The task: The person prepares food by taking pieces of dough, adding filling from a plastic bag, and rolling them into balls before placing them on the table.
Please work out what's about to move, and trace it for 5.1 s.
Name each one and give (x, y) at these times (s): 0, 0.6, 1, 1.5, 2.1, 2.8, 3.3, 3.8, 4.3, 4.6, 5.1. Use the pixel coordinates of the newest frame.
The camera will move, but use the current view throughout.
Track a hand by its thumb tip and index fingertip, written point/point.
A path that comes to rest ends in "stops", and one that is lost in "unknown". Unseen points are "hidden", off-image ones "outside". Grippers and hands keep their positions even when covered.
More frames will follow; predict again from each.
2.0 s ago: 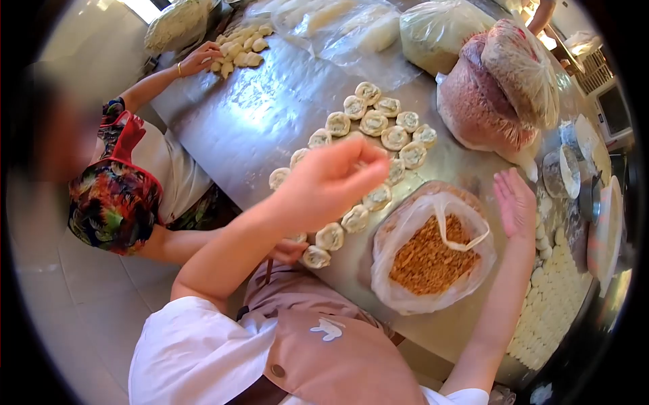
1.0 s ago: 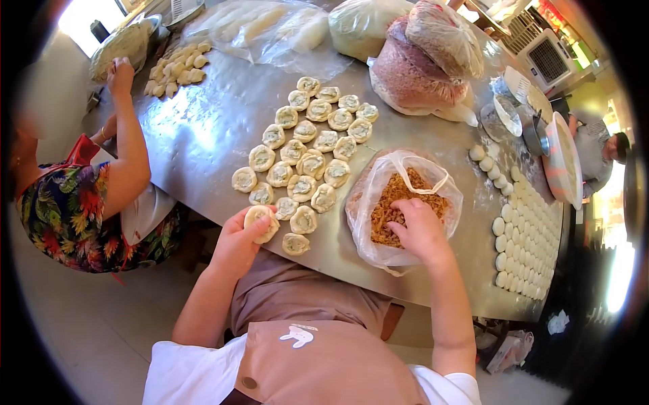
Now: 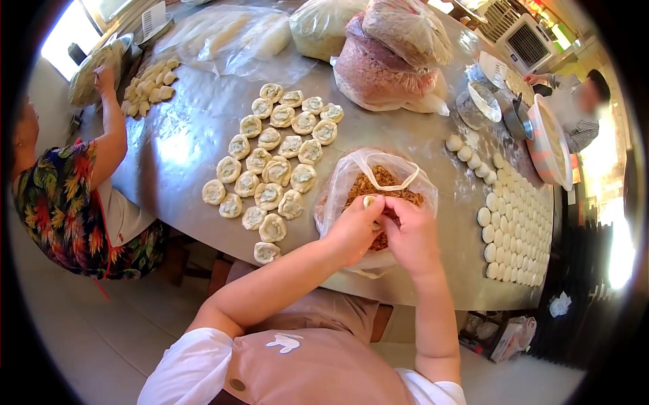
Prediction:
round dough piece: (371, 208) (374, 214) (373, 223) (379, 234) (389, 236) hidden hidden (369, 259) (355, 266) (358, 240) (354, 228)
left hand: (376, 199)/(386, 200) (372, 198)/(388, 199) (376, 208)/(388, 205) (386, 219)/(398, 209) (388, 231)/(402, 220) (400, 306)/(406, 220) (378, 251)/(393, 230) (373, 257)/(370, 251) (354, 211)/(352, 252) (331, 179)/(349, 223) (350, 207)/(375, 207)
right hand: (383, 216)/(385, 194) (376, 228)/(394, 198) (354, 242)/(383, 201) (402, 226)/(389, 208) (432, 221)/(406, 188) (392, 215)/(425, 181) (397, 220)/(400, 183) (376, 239)/(383, 233) (414, 247)/(415, 236) (420, 247)/(430, 227) (369, 238)/(352, 212)

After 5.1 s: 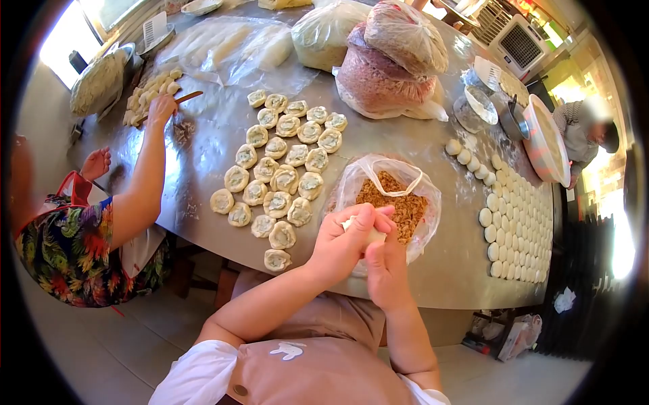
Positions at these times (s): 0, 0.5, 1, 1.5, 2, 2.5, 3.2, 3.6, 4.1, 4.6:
round dough piece: (367, 231) (372, 233) (400, 218) (430, 165) (442, 138) stops
round dough piece: (221, 201) (221, 201) (221, 201) (221, 201) (221, 201) (221, 201) (235, 197) (371, 227) (378, 222) (375, 215)
left hand: (364, 211)/(385, 210) (362, 204)/(396, 211) (389, 202)/(401, 188) (309, 183)/(316, 176) (271, 192)/(274, 180) (230, 233)/(204, 215) (243, 199)/(241, 181) (378, 218)/(383, 217) (373, 201)/(387, 201) (373, 200)/(383, 199)
right hand: (383, 239)/(364, 216) (392, 233)/(368, 216) (410, 209)/(401, 200) (439, 134)/(447, 127) (445, 136)/(456, 122) (408, 229)/(412, 216) (366, 239)/(368, 216) (391, 221)/(395, 206) (390, 220)/(391, 202) (401, 213)/(398, 201)

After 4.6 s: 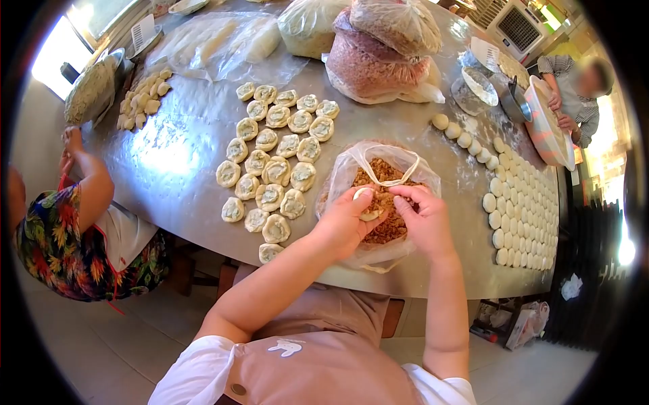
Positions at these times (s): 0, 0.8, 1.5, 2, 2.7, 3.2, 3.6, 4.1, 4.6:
round dough piece: (369, 205) (366, 203) (371, 212) (379, 232) (392, 227) (383, 227) (376, 227) (366, 228) (364, 218)
left hand: (366, 188)/(378, 187) (368, 193)/(376, 189) (374, 201)/(386, 198) (387, 218)/(397, 203) (390, 225)/(404, 206) (380, 219)/(397, 188) (366, 182)/(386, 207) (370, 202)/(392, 209) (359, 190)/(392, 200)
right hand: (397, 201)/(394, 188) (378, 219)/(382, 204) (371, 230)/(396, 188) (385, 218)/(380, 206) (421, 217)/(396, 181) (407, 199)/(400, 162) (471, 237)/(436, 162) (399, 228)/(359, 211) (400, 221)/(366, 201)

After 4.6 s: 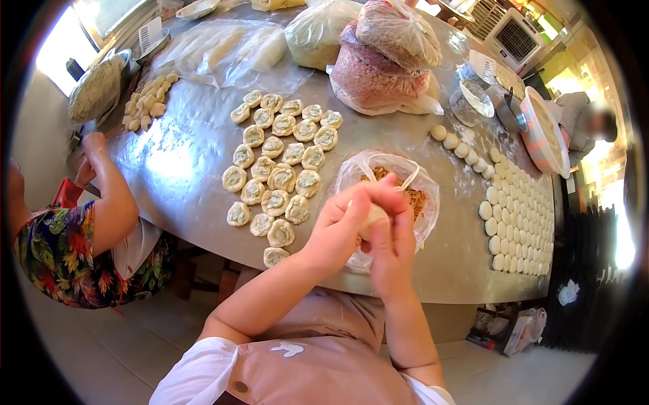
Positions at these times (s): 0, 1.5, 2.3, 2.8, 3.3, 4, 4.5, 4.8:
round dough piece: (372, 220) (445, 149) (435, 141) stops
round dough piece: (238, 214) (238, 214) (238, 214) (238, 214) (240, 220) (368, 224) (377, 217) (374, 214)
left hand: (368, 193)/(397, 203) (292, 164)/(299, 155) (287, 178)/(291, 175) (222, 219)/(204, 205) (248, 226)/(233, 217) (373, 212)/(382, 213) (374, 198)/(386, 195) (376, 202)/(383, 200)
right hand: (406, 221)/(372, 205) (436, 148)/(452, 147) (431, 142)/(443, 137) (393, 219)/(400, 199) (360, 236)/(369, 207) (385, 223)/(388, 209) (388, 221)/(387, 200) (385, 220)/(384, 200)

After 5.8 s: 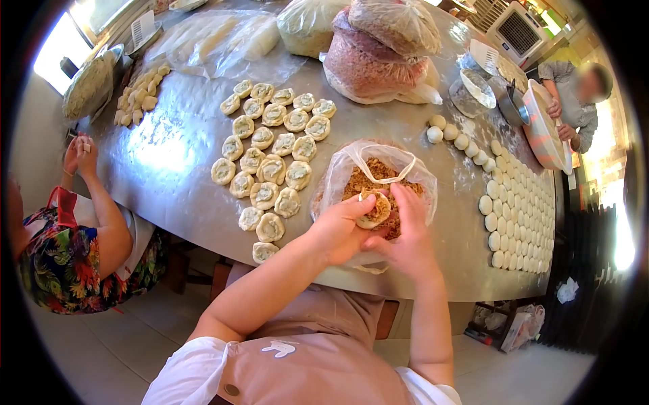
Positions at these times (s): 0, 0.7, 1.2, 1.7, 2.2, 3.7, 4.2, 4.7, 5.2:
round dough piece: (373, 209) (375, 233) (392, 219) (383, 226) hidden (360, 256) (373, 218) (374, 220) (446, 193)
left hand: (372, 196)/(386, 192) (381, 213)/(394, 204) (386, 218)/(399, 201) (344, 217)/(375, 163) (384, 290)/(403, 217) (358, 196)/(359, 242) (307, 168)/(388, 173) (320, 169)/(375, 174) (346, 195)/(365, 160)
right hand: (365, 235)/(396, 188) (385, 218)/(382, 204) (429, 208)/(410, 179) (405, 203)/(388, 192) (390, 193)/(407, 165) (410, 244)/(412, 233) (368, 227)/(387, 198) (406, 212)/(363, 208) (465, 185)/(442, 183)

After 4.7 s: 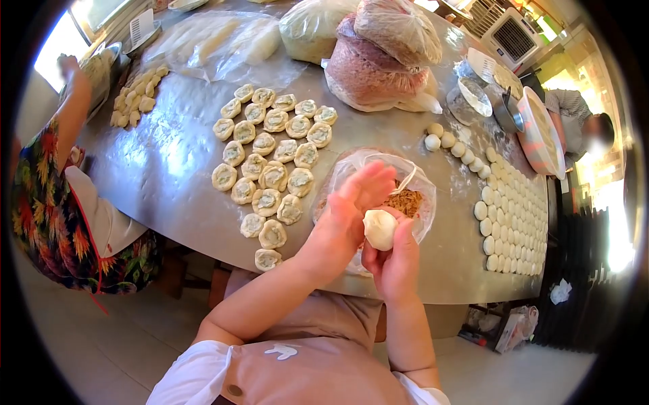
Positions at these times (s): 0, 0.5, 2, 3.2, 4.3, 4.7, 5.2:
round dough piece: (380, 229) (450, 196) (445, 150) stops
round dough piece: (268, 259) (268, 259) (268, 259) (369, 226) (374, 218) (382, 221) (388, 241)
left hand: (333, 180)/(384, 186) (359, 206)/(372, 170) (239, 257)/(223, 237) (367, 208)/(375, 205) (381, 209)/(386, 204) (383, 209)/(395, 205) (387, 222)/(398, 213)
right hand: (412, 222)/(369, 216) (465, 194)/(442, 191) (465, 166)/(462, 165) (391, 209)/(393, 201) (389, 218)/(391, 197) (375, 245)/(395, 200) (388, 244)/(383, 211)

